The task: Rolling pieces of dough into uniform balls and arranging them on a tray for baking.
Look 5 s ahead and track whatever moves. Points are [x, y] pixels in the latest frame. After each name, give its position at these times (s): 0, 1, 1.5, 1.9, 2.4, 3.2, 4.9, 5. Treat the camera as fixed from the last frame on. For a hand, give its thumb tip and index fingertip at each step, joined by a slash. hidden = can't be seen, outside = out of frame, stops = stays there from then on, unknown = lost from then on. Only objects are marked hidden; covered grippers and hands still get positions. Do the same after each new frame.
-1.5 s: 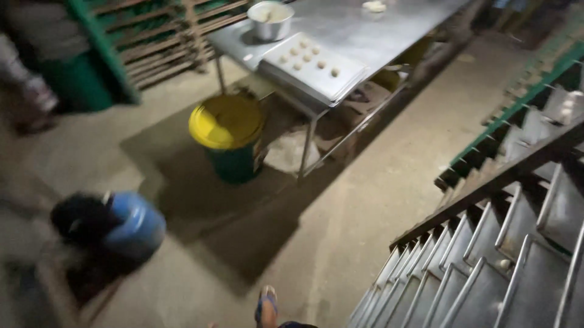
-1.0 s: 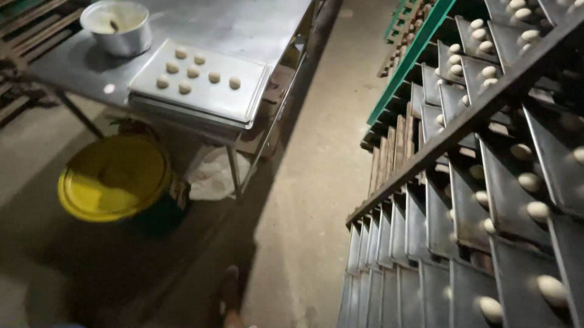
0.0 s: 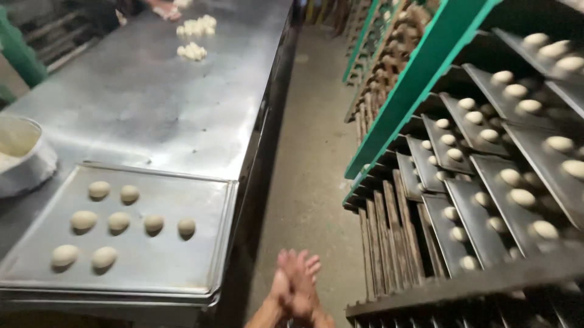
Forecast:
small cluster of dough pieces: [192, 52] [192, 52] [192, 52] [192, 52] [192, 52] [192, 52] [192, 81] [196, 85]
left hand: [282, 257]/[310, 254] [299, 123]/[294, 126] [290, 90]/[308, 83] [289, 97]/[304, 97] [316, 54]/[309, 47] [276, 58]/[285, 56] unknown
right hand: [289, 261]/[303, 244] [388, 75]/[361, 60] [312, 80]/[297, 83] [299, 80]/[296, 75] [311, 62]/[298, 68] [291, 43]/[283, 33] [184, 84]/[184, 84] [184, 81]/[184, 87]

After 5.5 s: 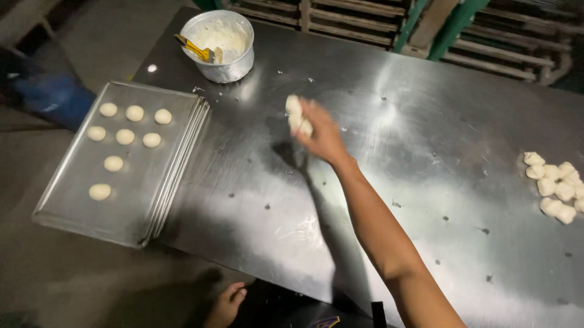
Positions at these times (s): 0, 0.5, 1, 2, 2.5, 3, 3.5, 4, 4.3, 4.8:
small cluster of dough pieces: [297, 116] [289, 133] stops
dough ball: hidden hidden [312, 246] [334, 257] [320, 242] [347, 223] [332, 260] [324, 226] [349, 263] [336, 238]
dough ball: hidden hidden hidden [230, 222] [260, 226] [228, 197] [244, 236] [257, 209] [223, 225] [243, 222]
left hand: [241, 289]/[242, 285] [216, 249]/[222, 241] [276, 191]/[278, 173] [232, 213]/[229, 204] [267, 223]/[268, 215] [236, 192]/[232, 184] [249, 231]/[251, 222] [261, 206]/[261, 199] [230, 220]/[231, 212] [247, 225]/[243, 212]
right hand: [299, 134]/[304, 108] [294, 160]/[301, 149] [306, 237]/[309, 232] [316, 254]/[323, 247] [305, 241]/[307, 232] [332, 213]/[335, 207] [317, 251]/[316, 243] [313, 219]/[314, 211] [330, 252]/[331, 243] [321, 245]/[322, 230]

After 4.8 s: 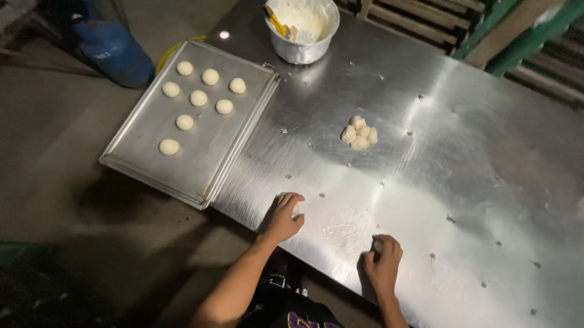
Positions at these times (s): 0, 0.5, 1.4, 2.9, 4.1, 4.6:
dough ball: [379, 247] [373, 249] [222, 128] [227, 136] stops
dough ball: [294, 210] [279, 214] [173, 117] stops
dough ball: hidden hidden hidden [379, 149] [372, 273] [394, 241]
dough ball: hidden hidden hidden hidden [363, 143] [281, 183]
left hand: [302, 215]/[302, 201] [282, 224]/[283, 205] [180, 120]/[172, 105] [162, 164]/[150, 145] [358, 152]/[369, 136] [290, 187]/[283, 178]
right hand: [372, 253]/[376, 238] [366, 247]/[378, 242] [213, 130]/[220, 116] [368, 160]/[380, 145] [366, 272]/[375, 267] [379, 237]/[389, 234]

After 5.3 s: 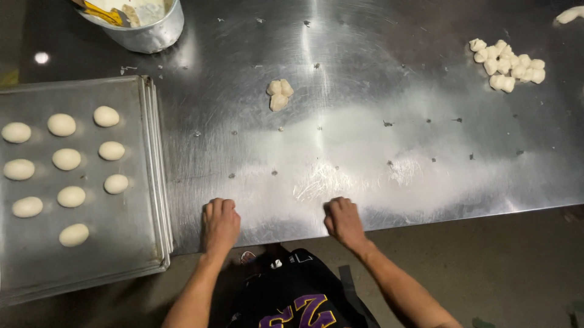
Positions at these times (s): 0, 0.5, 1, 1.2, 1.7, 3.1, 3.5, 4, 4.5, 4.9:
dough ball: [339, 213] [325, 165] [352, 202] [351, 173] [336, 215] [343, 211] [313, 206] [174, 244] [117, 229] [126, 219]
dough ball: [224, 216] [221, 168] [221, 205] [219, 176] [241, 213] hidden [226, 218] [84, 279] [41, 248] [33, 247]
left hand: [232, 213]/[231, 205] [229, 163]/[226, 159] [230, 202]/[227, 193] [229, 171]/[225, 163] [247, 211]/[246, 201] unknown
right hand: [328, 215]/[326, 207] [320, 163]/[322, 156] [342, 202]/[342, 196] [345, 172]/[347, 165] [329, 215]/[328, 208] [337, 216]/[338, 200] [306, 205]/[317, 195] [167, 243]/[177, 230] [113, 239]/[109, 217] [114, 231]/[125, 209]

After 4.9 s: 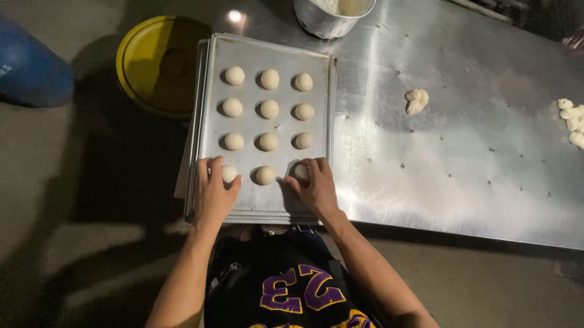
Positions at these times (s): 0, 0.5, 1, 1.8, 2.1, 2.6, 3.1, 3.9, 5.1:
left hand: [240, 178]/[223, 159] [241, 184]/[220, 161] [235, 185]/[220, 165] [237, 189]/[226, 161] [238, 185]/[232, 164] [244, 156]/[244, 131] [255, 154]/[240, 132] [248, 170]/[237, 139] [266, 101]/[252, 69]
right hand: [288, 179]/[303, 164] [312, 152]/[314, 144] [302, 147]/[300, 142] [433, 255]/[442, 261] [425, 218]/[417, 231] [294, 153]/[297, 129] [299, 161]/[305, 145] [282, 160]/[296, 139] [266, 164]/[275, 139]

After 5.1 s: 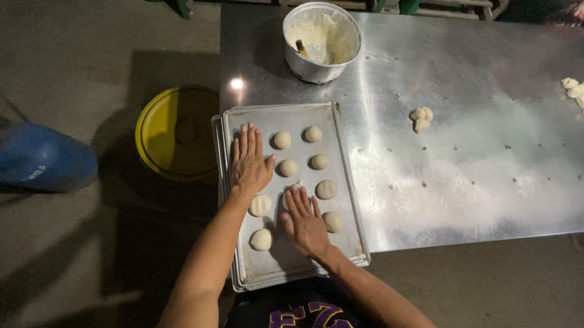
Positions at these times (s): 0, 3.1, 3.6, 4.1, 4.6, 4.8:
metal baking tray: [292, 193] [306, 191] outside outside outside outside
dough ball: [326, 190] [309, 214] outside outside outside outside
dough ball: [260, 205] hidden outside outside outside outside
dough ball: [331, 222] [291, 252] outside outside outside outside
dough ball: [261, 240] hidden outside outside outside outside
right hand: [287, 216]/[291, 190] [312, 321]/[321, 286] outside outside outside outside

